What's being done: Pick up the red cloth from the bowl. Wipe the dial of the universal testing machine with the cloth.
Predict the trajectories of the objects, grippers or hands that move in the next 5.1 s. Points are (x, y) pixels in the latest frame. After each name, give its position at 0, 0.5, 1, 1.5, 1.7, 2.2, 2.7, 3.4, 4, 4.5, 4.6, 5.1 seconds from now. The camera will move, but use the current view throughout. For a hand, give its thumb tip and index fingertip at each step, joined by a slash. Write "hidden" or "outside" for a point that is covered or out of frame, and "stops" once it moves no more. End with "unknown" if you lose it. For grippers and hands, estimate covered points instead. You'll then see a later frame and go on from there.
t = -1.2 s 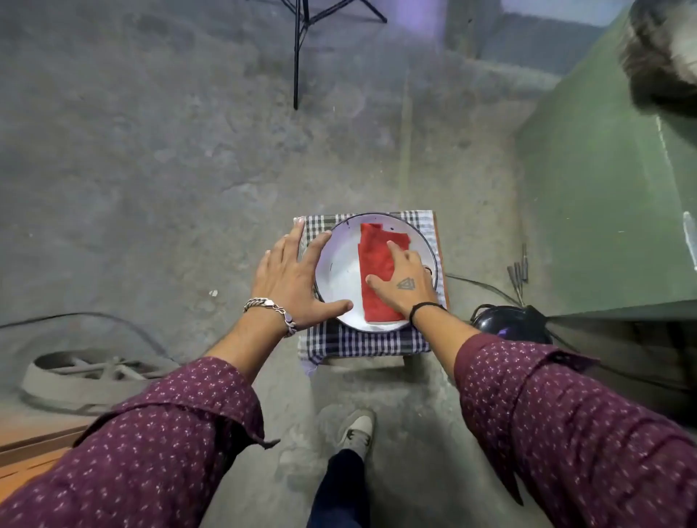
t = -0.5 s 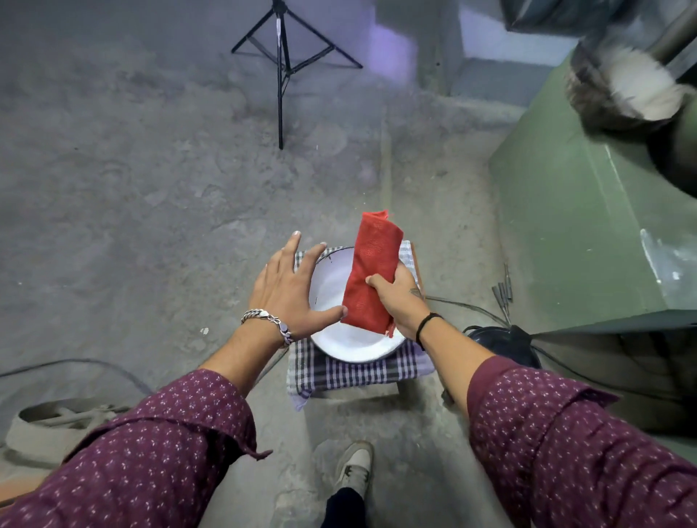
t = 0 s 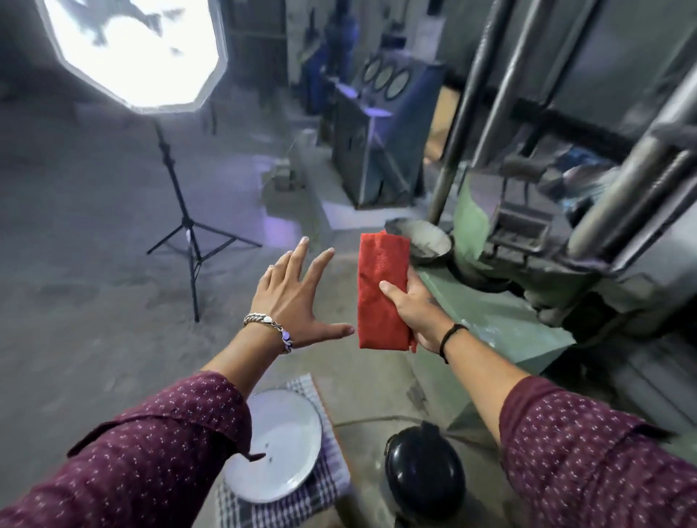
red cloth: (384, 291) (680, 235) outside hidden hidden hidden hidden hidden hidden hidden hidden hidden
left hand: (360, 331)/(332, 246) (681, 294)/(684, 126) unknown
right hand: (382, 286)/(383, 267) outside outside unknown

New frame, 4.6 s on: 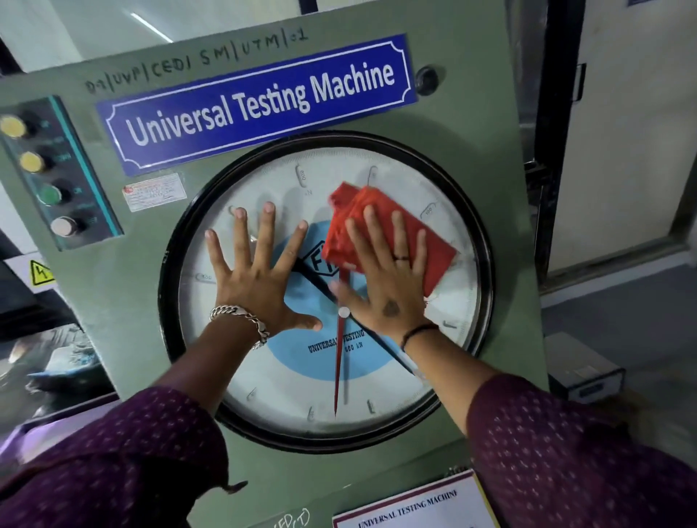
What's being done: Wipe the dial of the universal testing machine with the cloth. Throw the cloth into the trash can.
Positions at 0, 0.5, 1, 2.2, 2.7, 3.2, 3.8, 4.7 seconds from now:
red cloth: (388, 240) (357, 245) (345, 241) (348, 198) (317, 225) (190, 304) outside hidden
left hand: (322, 329)/(297, 224) (331, 323)/(264, 245) (330, 324)/(244, 265) (320, 329)/(234, 266) (290, 349)/(216, 249) (168, 445)/(10, 310) unknown
right hand: (334, 276)/(357, 221) (340, 312)/(325, 251) (340, 310)/(308, 254) (312, 260)/(302, 189) (341, 237)/(298, 218) (222, 323)/(166, 290) outside unknown

